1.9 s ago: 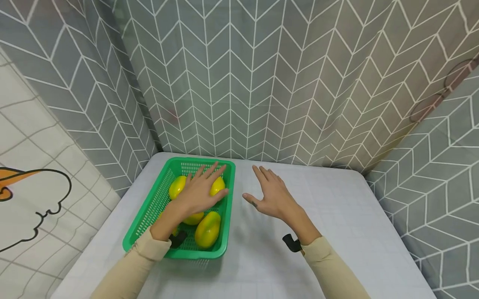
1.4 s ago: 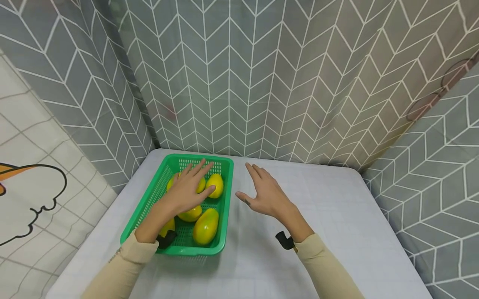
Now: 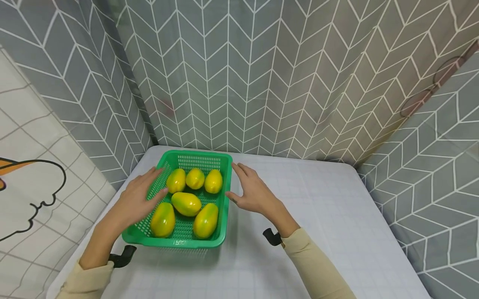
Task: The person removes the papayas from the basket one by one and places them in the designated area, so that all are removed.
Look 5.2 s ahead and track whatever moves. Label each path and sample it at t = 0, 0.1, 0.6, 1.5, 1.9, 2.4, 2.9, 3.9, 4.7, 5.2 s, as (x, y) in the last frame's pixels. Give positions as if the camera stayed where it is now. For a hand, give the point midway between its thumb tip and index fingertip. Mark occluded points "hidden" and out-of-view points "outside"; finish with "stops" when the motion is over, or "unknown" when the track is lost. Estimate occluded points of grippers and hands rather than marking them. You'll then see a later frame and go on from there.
green plastic basket: (182, 199) (182, 199) (182, 199) (184, 200) (190, 200) (199, 200) stops
yellow-green papaya: (206, 221) (206, 221) (206, 221) (206, 221) (206, 221) (206, 221) (206, 221) (224, 217) stops
left hand: (161, 180) (154, 183) (140, 192) (144, 194) (150, 195) (157, 194) stops
right hand: (227, 179) (226, 180) (220, 183) (214, 188) (214, 191) (210, 187) (205, 193) (209, 216) (209, 225) (209, 227)

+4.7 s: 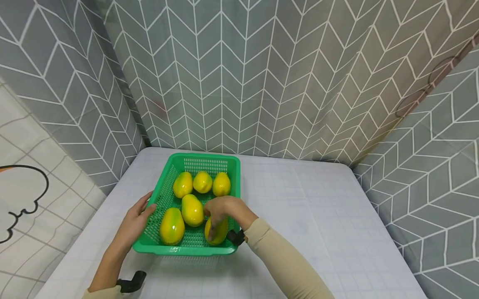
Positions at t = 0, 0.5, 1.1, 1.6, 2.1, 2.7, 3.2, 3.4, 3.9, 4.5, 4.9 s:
yellow-green papaya: (216, 228) (216, 229) (215, 230) (216, 222) (216, 212) (216, 206) (220, 199) (225, 197) (234, 193) (245, 192) (251, 192)
right hand: (204, 230) (204, 232) (204, 232) (205, 226) (206, 214) (207, 207) (214, 200) (218, 197) (228, 193) (241, 191) (248, 192)

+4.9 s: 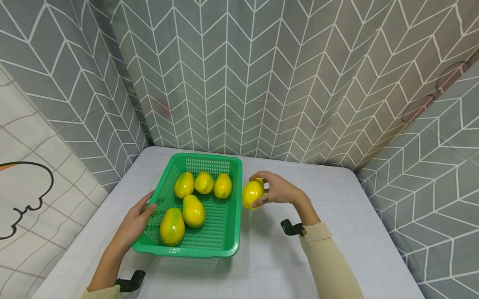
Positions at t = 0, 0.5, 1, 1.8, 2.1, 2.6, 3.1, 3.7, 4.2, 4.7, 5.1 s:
yellow-green papaya: (253, 194) (258, 197) (260, 200) (261, 204) (261, 204) (262, 204) (266, 202) stops
right hand: (250, 194) (255, 197) (257, 200) (257, 203) (258, 204) (258, 204) (256, 199) (243, 183) (230, 176) (223, 175) (219, 174)

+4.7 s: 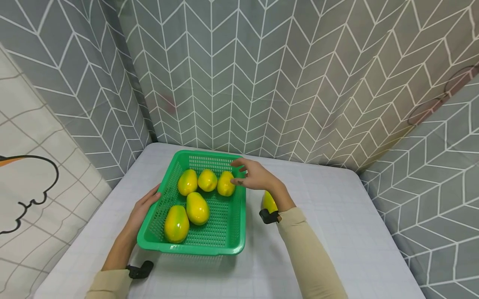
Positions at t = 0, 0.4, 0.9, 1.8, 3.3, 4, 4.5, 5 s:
right hand: (229, 173) (225, 172) (224, 173) (220, 174) (218, 183) (218, 186) (218, 186) (219, 179)

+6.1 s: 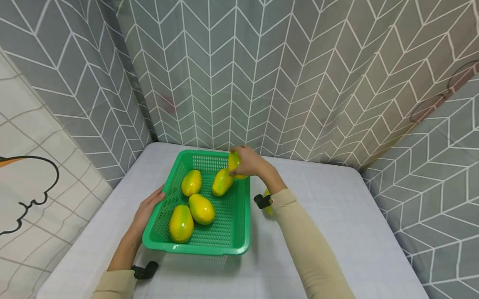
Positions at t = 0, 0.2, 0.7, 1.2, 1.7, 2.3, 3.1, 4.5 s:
yellow-green papaya: (238, 165) (241, 164) (255, 163) (268, 167) (275, 170) (281, 176) (292, 184) (294, 196)
right hand: (228, 163) (231, 162) (246, 161) (259, 164) (267, 167) (273, 173) (285, 180) (286, 194)

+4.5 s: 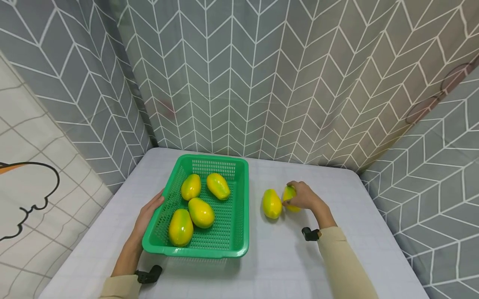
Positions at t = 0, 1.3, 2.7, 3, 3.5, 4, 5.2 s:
right hand: (285, 196) (288, 202) (287, 189) (283, 186) (273, 181) (262, 179) (242, 178)

